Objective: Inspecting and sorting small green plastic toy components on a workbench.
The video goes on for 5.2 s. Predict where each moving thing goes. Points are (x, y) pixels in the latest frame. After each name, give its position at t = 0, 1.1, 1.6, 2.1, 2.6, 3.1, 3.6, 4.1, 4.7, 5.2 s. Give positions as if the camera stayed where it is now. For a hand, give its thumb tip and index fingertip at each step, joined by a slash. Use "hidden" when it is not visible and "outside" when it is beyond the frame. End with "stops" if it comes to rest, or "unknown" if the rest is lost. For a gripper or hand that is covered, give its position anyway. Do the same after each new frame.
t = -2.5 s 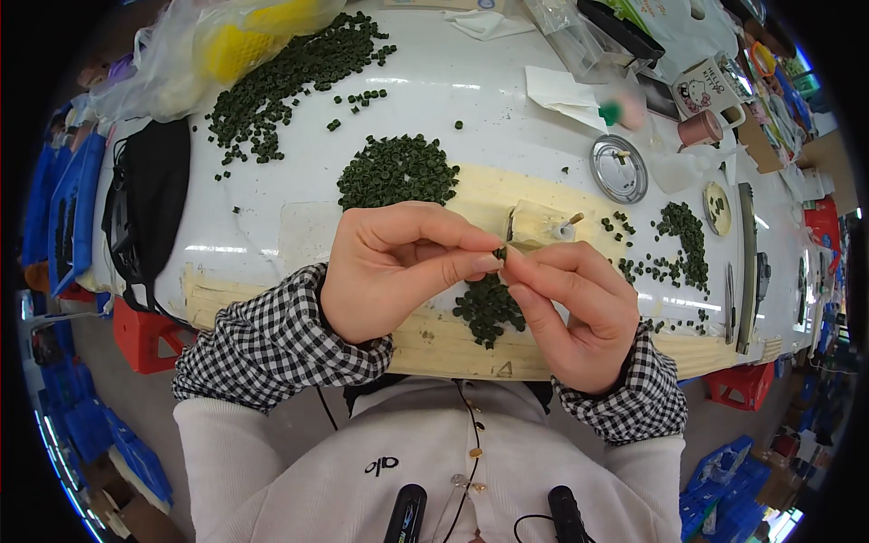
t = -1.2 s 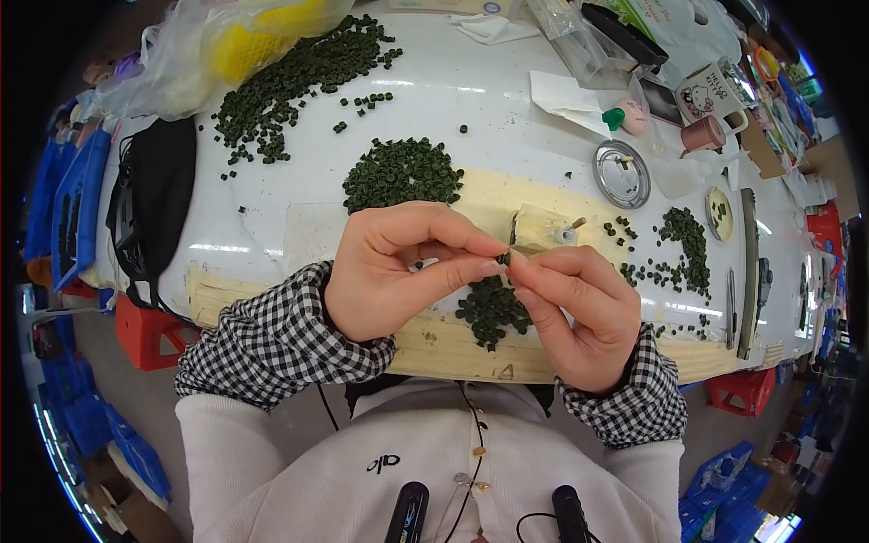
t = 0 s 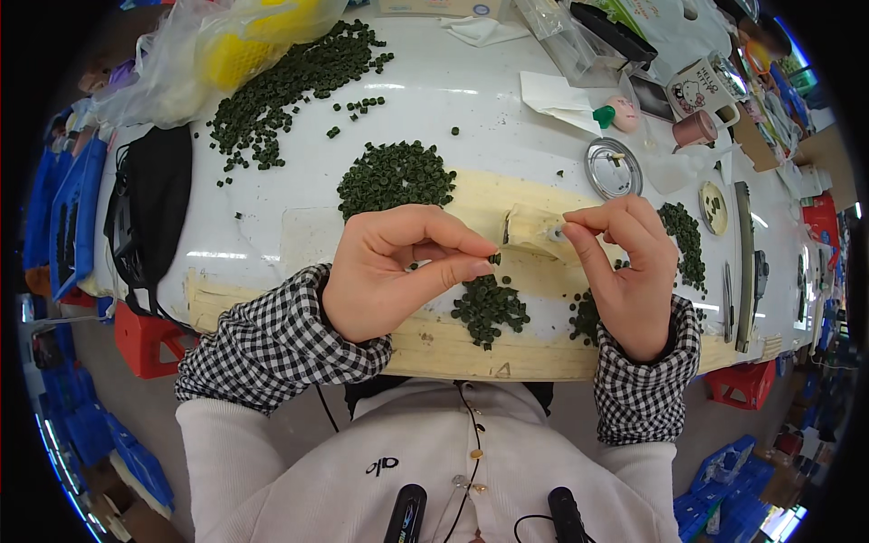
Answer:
needle applicator with wooden handle: (565, 223) (547, 275) (562, 226) stops
small green plastic wheel: (494, 258) (503, 276) (499, 269) (493, 253) (491, 262) (493, 261) (492, 262) (485, 261) (491, 261) (493, 273)
left hand: (467, 270)/(482, 253) (477, 284)/(492, 267) (472, 278)/(486, 261) (469, 267)/(484, 245) (466, 273)/(484, 260) (466, 271)/(483, 258) (465, 272)/(482, 259) (461, 269)/(476, 259) (470, 271)/(486, 254) (472, 282)/(487, 265)
right hand: (579, 231)/(584, 215) (550, 277)/(558, 258) (581, 228)/(587, 213) (521, 297)/(508, 248) (517, 302)/(499, 260) stops

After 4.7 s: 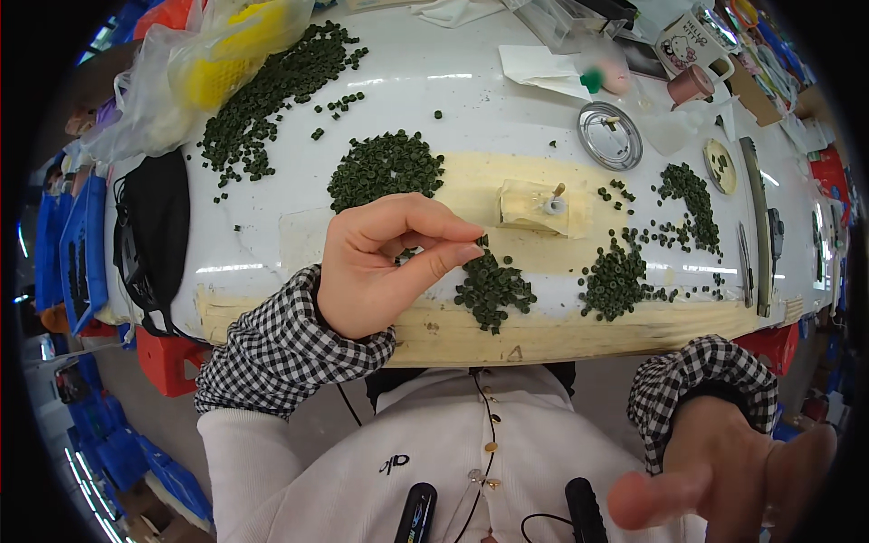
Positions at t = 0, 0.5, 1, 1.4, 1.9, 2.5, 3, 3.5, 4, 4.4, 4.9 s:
small green plastic wheel: (482, 242) (488, 254) (486, 244) (483, 259) hidden hidden hidden hidden hidden hidden hidden
small green plastic wheel: hidden hidden hidden hidden hidden hidden hidden (466, 223) (477, 251) (478, 249) (484, 254)
left hand: (462, 255)/(475, 236) (467, 266)/(480, 246) (466, 262)/(474, 239) (464, 266)/(482, 248) (421, 215)/(423, 203) (415, 206)/(413, 201) (444, 201)/(445, 197) (451, 221)/(472, 211) (461, 264)/(469, 239) (462, 262)/(478, 238) (467, 270)/(480, 245)

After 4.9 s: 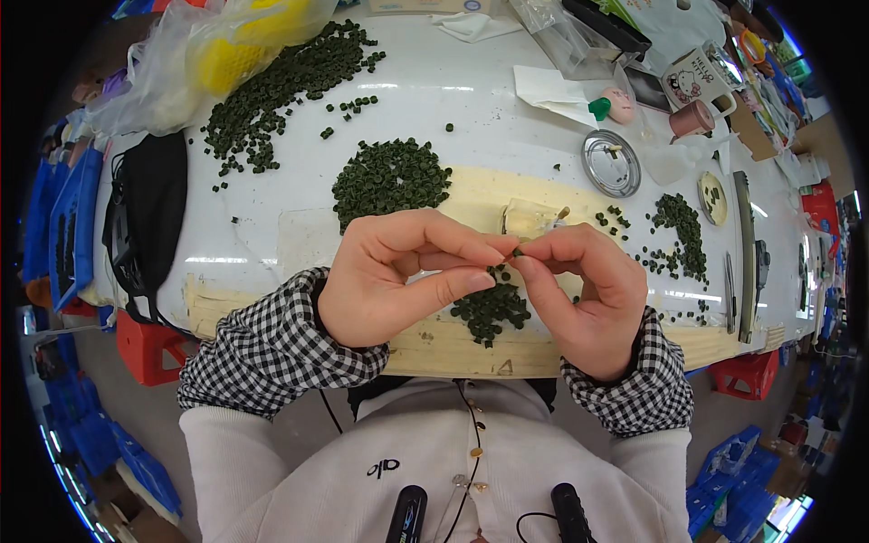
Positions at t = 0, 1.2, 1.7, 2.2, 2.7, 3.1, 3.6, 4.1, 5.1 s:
needle applicator with wooden handle: (562, 214) (562, 214) (562, 214) (562, 214) (562, 214) (562, 214) (562, 214) (562, 214) (550, 274)
small green plastic wheel: (492, 270) (493, 267) (494, 266) (491, 254) (493, 255) (492, 252) (489, 255) (490, 249) (503, 277)
small green plastic cap: (517, 252) (505, 261) (503, 261) (495, 253) hidden hidden hidden hidden hidden
left hand: (473, 284)/(488, 260) (476, 278)/(482, 259) (475, 276)/(482, 257) (467, 268)/(475, 253) (468, 268)/(482, 245) (465, 265)/(480, 242) (464, 268)/(478, 252) (464, 263)/(476, 243) (473, 288)/(492, 271)
right hand: (527, 269)/(528, 251) (518, 274)/(519, 258) (515, 279)/(514, 261) (509, 285)/(498, 255) (512, 285)/(499, 254) (511, 284)/(499, 251) (509, 289)/(492, 258) (567, 224)/(577, 203) (560, 267)/(567, 253)

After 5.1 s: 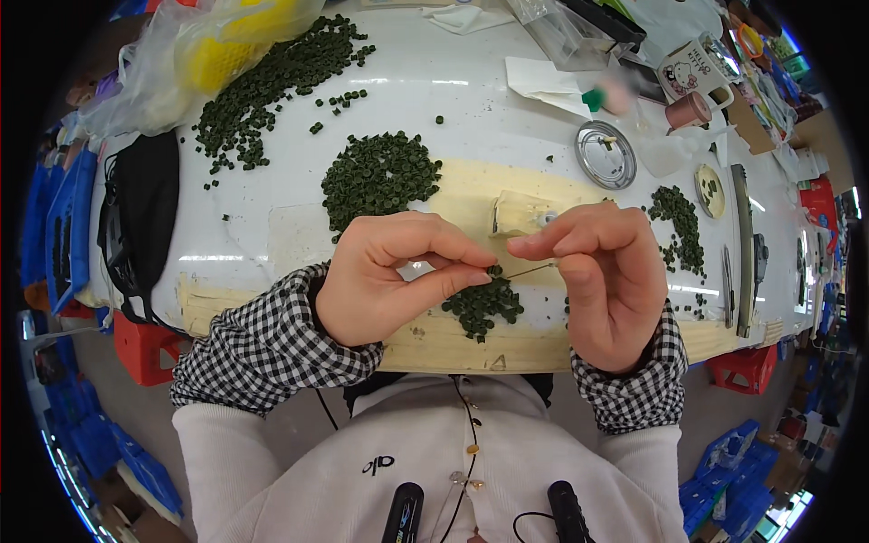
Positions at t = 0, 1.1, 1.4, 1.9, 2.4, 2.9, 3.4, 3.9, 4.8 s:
needle applicator with wooden handle: (540, 267) (575, 210) (579, 217) (525, 272) (562, 214) (551, 207) stops
small green plastic wheel: (494, 271) (493, 271) (491, 271) (494, 275) (491, 270) (482, 239) stops
left hand: (464, 282)/(484, 265) (463, 284)/(483, 267) (466, 282)/(480, 265) (466, 289)/(483, 271) (466, 280)/(484, 262) (457, 259)/(468, 235) stops
right hand: (552, 261)/(559, 246) (591, 201)/(605, 206) (586, 216)/(603, 217) (537, 272)/(547, 249) (574, 205)/(589, 204) (520, 274)/(505, 232) (506, 281)/(487, 240) stops

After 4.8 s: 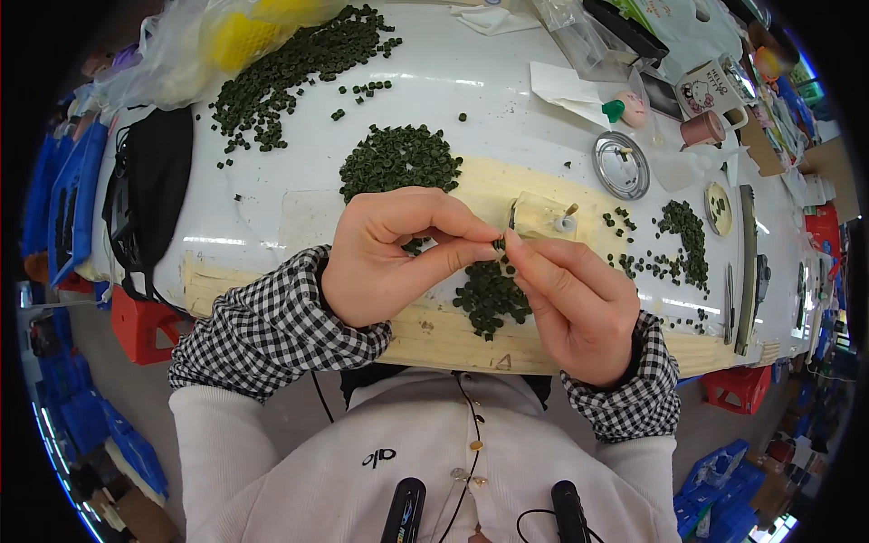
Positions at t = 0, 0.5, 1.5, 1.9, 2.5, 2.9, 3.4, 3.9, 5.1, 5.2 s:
small green plastic wheel: hidden hidden hidden hidden hidden (516, 248) (517, 247) (525, 267) (521, 241) (520, 242)
small green plastic cap: hidden hidden hidden hidden hidden (556, 265) (554, 259) (534, 267) hidden hidden
left hand: (471, 256)/(487, 239) (490, 307)/(501, 283) (439, 218)/(452, 208) (422, 223)/(421, 214) (508, 265)/(520, 244) (497, 251)/(525, 228) (496, 255)/(517, 236) (497, 280)/(510, 258) (492, 251)/(510, 233) (491, 249)/(510, 235)
right hand: (524, 278)/(511, 237) (531, 304)/(537, 291) (586, 294)/(595, 290) (593, 295)/(598, 289) (569, 289)/(553, 259) (563, 278)/(546, 245) (555, 277)/(542, 244) (536, 276)/(532, 245) (534, 283)/(527, 237) (531, 285)/(524, 240)

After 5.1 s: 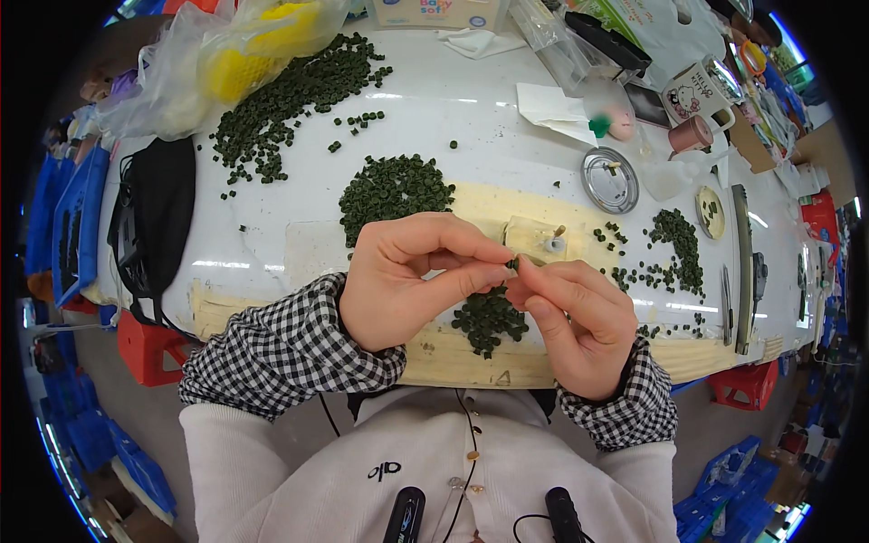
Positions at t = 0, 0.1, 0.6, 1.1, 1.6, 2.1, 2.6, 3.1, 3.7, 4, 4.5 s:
needle applicator with wooden handle: (558, 233) (558, 233) (558, 233) (558, 233) (557, 233) (548, 283) (546, 284) (560, 232) stops
small green plastic wheel: (512, 263) (512, 265) (511, 269) (508, 264) (510, 275) (513, 285) (514, 285) (511, 277) (508, 271) (510, 274) hidden
right hand: (527, 302)/(517, 260) (525, 304)/(514, 262) (524, 304)/(515, 269) (557, 282)/(555, 246) (574, 237)/(583, 229) (568, 279)/(570, 261) (559, 285)/(568, 266) (572, 238)/(583, 227) (526, 310)/(520, 272) (551, 302)/(547, 268) (580, 315)/(584, 306)

